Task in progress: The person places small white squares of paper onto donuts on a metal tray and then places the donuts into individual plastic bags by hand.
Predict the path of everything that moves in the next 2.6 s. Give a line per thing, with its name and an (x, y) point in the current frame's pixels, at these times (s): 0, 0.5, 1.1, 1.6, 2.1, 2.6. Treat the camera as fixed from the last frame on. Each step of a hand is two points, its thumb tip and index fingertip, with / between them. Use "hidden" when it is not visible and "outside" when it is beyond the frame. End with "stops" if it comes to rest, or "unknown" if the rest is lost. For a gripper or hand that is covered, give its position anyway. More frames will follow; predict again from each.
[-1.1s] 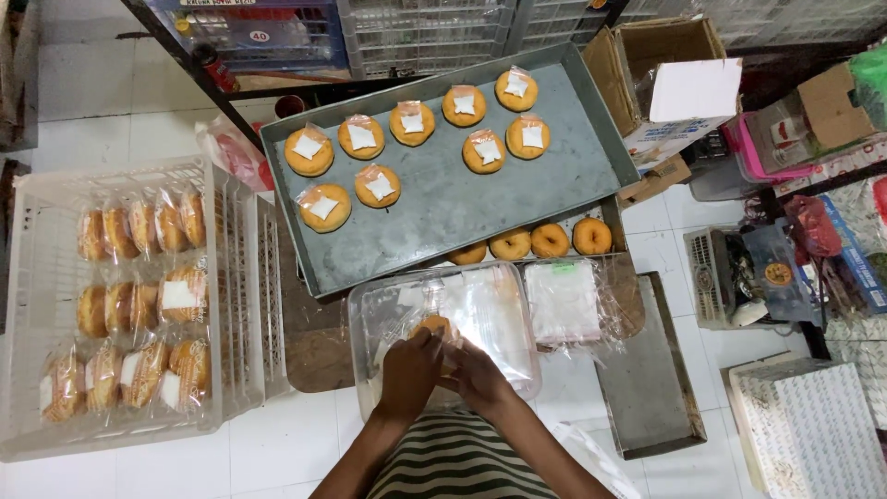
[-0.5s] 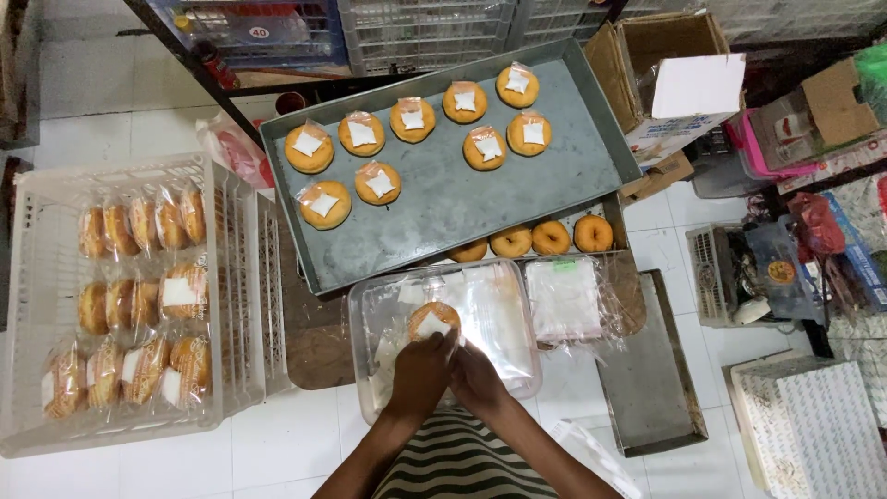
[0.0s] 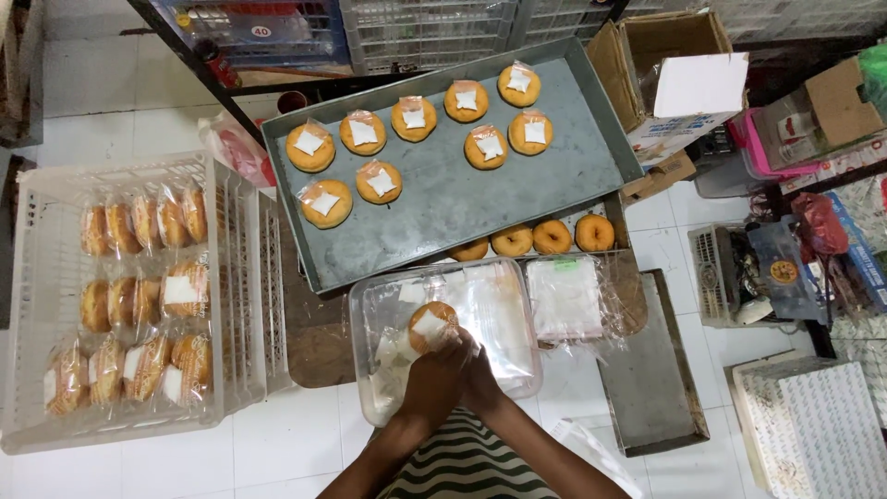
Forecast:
donut with white square in clear plastic bag: (432, 326) (445, 327) (428, 321) (422, 316) (418, 313) (413, 313)
left hand: (464, 365)/(470, 341) (435, 320)/(444, 307) (415, 304)/(435, 300) (337, 288)/(380, 239) (379, 307)/(389, 269) (366, 298)/(385, 278)
right hand: (455, 340)/(442, 327) (444, 343)/(431, 327) (466, 354)/(464, 281) (434, 324)/(429, 301) (424, 318)/(421, 294) (447, 290)/(436, 269)

